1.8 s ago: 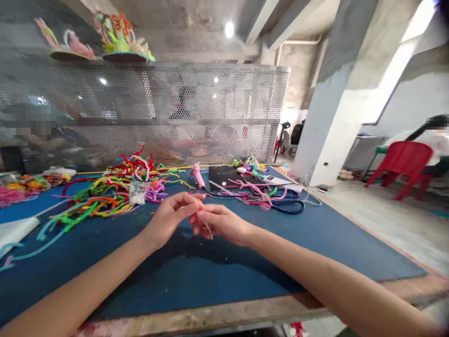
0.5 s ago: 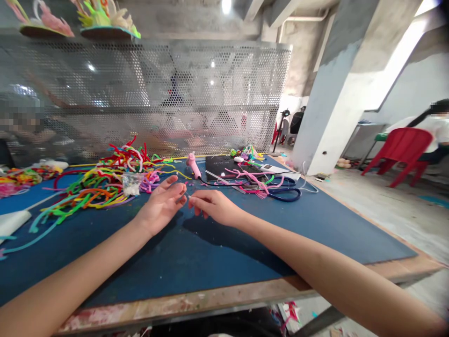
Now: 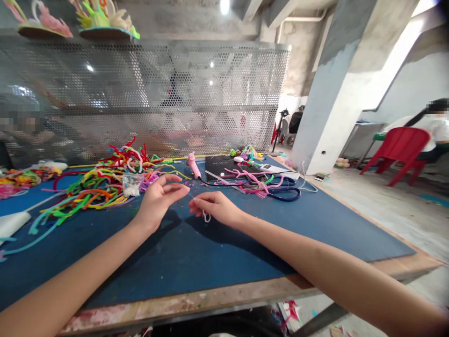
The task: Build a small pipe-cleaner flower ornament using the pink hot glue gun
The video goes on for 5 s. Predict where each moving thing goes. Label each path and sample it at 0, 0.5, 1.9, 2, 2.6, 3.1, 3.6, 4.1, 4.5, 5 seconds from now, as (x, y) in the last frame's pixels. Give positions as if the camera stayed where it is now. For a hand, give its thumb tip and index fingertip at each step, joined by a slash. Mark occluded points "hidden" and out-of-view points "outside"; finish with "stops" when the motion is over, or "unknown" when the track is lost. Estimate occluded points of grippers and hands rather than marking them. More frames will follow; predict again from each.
white bead loop: (206, 216) hidden hidden hidden (205, 209) (204, 209) (203, 216) (201, 211) (191, 209) (196, 201)
left hand: (189, 190)/(179, 180) (190, 191)/(180, 184) (180, 191)/(181, 193) (174, 187)/(174, 190) (177, 187)/(178, 181) (183, 189)/(180, 177) (188, 194)/(187, 194) (209, 209)/(208, 201) (198, 192)/(204, 199) (197, 196)/(196, 210)
right hand: (192, 200)/(191, 208) (198, 200)/(194, 204) (201, 206)/(197, 212) (201, 208)/(197, 214) (202, 193)/(197, 195) (207, 186)/(197, 194) (203, 190)/(194, 191) (194, 186)/(185, 187) (201, 184)/(194, 184) (200, 196)/(199, 205)

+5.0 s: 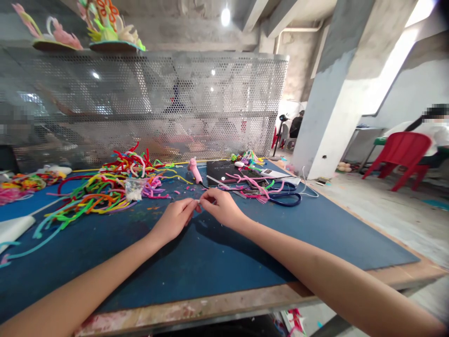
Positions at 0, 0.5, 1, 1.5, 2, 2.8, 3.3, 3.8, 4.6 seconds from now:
white bead loop: (198, 206) (199, 204) (190, 215) (190, 215) (202, 205) (204, 206) (205, 207) (205, 207) hidden
pink and purple pipe-cleaner flower: (153, 183) (153, 183) (153, 183) (145, 175) (186, 183) (208, 190) (208, 196) (220, 185) (207, 202)
left hand: (199, 201)/(197, 215) (201, 203)/(199, 217) (175, 186)/(179, 190) (159, 182)/(159, 186) (186, 184)/(185, 176) (204, 193)/(204, 187) (211, 209)/(209, 196) (180, 181)/(178, 185) (209, 199)/(211, 192)
right hand: (201, 201)/(200, 210) (202, 198)/(205, 213) (195, 212)/(200, 217) (195, 214)/(201, 217) (205, 198)/(205, 200) (208, 197)/(210, 193) (203, 204)/(211, 203) (210, 185)/(213, 191) (200, 204)/(209, 200)

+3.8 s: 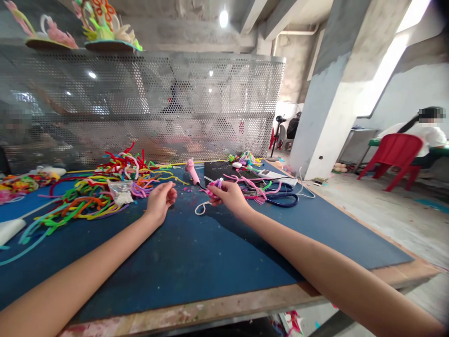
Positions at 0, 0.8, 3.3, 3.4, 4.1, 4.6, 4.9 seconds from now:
pink and purple pipe-cleaner flower: (215, 186) (202, 203) (171, 188) (172, 188) (179, 195) stops
pink hot glue gun: (192, 171) (192, 171) (221, 192) (222, 190) (233, 180) stops
left hand: (176, 182)/(174, 186) (205, 200)/(207, 193) (183, 188)/(180, 181) (183, 188)/(180, 182) (188, 194)/(180, 186) (185, 193)/(184, 180) (185, 194)/(189, 190)
right hand: (206, 186)/(209, 192) (196, 205)/(206, 201) (211, 198)/(210, 187) (211, 196)/(211, 186) (222, 183)/(226, 192) stops

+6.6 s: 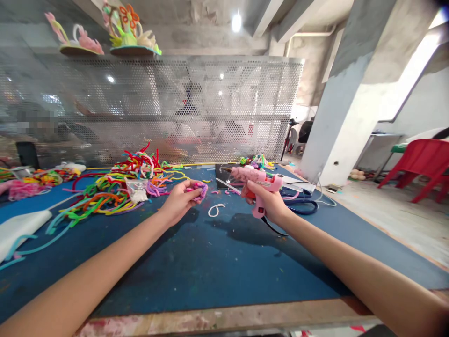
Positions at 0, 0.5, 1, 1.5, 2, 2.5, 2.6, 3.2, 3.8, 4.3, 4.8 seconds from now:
pink hot glue gun: (257, 182) (250, 190) (247, 193) (246, 193) (249, 191) (246, 194) (246, 195) (244, 196) (246, 190) stops
left hand: (206, 190)/(202, 185) (210, 192)/(211, 179) (212, 192)/(207, 186) (210, 190)/(205, 185) (205, 184)/(199, 179) (208, 188)/(205, 183) (208, 189)/(206, 182) (200, 181)/(203, 174) (206, 184)/(204, 180) stops
right hand: (247, 183)/(245, 195) (240, 197)/(228, 188) (236, 203)/(224, 191) (236, 203)/(224, 191) (237, 200)/(225, 189) (235, 203)/(223, 191) (235, 203)/(223, 191) (236, 204)/(232, 199) (233, 198)/(225, 188) (232, 203)/(223, 189) (233, 201)/(226, 188)

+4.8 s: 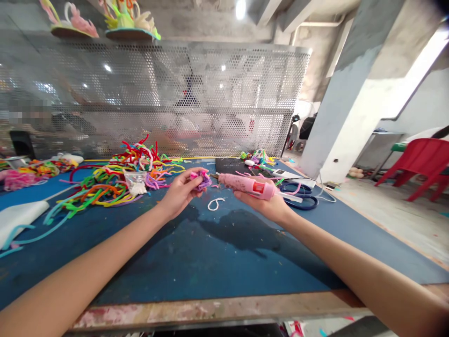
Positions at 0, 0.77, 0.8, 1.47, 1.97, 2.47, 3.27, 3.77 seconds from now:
white bead loop: (215, 203) (215, 203) (215, 203) (215, 203) (215, 203) (215, 203) (242, 177) (241, 188)
pink and purple pipe-cleaner flower: (201, 180) (201, 180) (201, 180) (200, 181) (193, 179) (198, 186) (203, 181) (213, 185)
left hand: (206, 178)/(207, 171) (205, 178)/(206, 173) (205, 178)/(206, 173) (205, 178)/(207, 173) (197, 177)/(196, 172) (205, 190)/(200, 182) (206, 189)/(205, 173) (208, 177)/(216, 174)

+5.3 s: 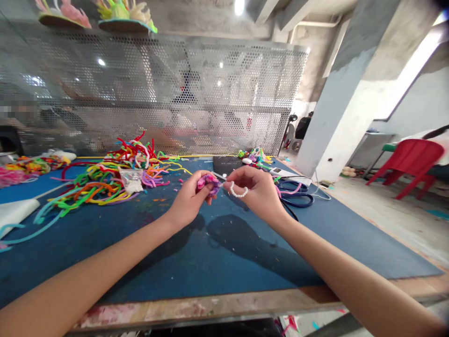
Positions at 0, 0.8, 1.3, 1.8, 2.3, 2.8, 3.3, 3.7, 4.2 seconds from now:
white bead loop: (238, 190) (233, 197) (231, 200) (235, 190) (239, 189) (241, 188) (235, 206) (229, 207) (227, 208)
pink and purple pipe-cleaner flower: (208, 183) (211, 187) (211, 187) (208, 185) (209, 184) (210, 184) (211, 187) (212, 188) (212, 192)
left hand: (218, 183)/(216, 181) (216, 185)/(217, 185) (220, 191)/(218, 184) (217, 187)/(216, 181) (216, 188)/(216, 182) (219, 187)/(218, 182) (219, 189)/(220, 185) (219, 192)/(220, 186) (224, 203)/(220, 188)

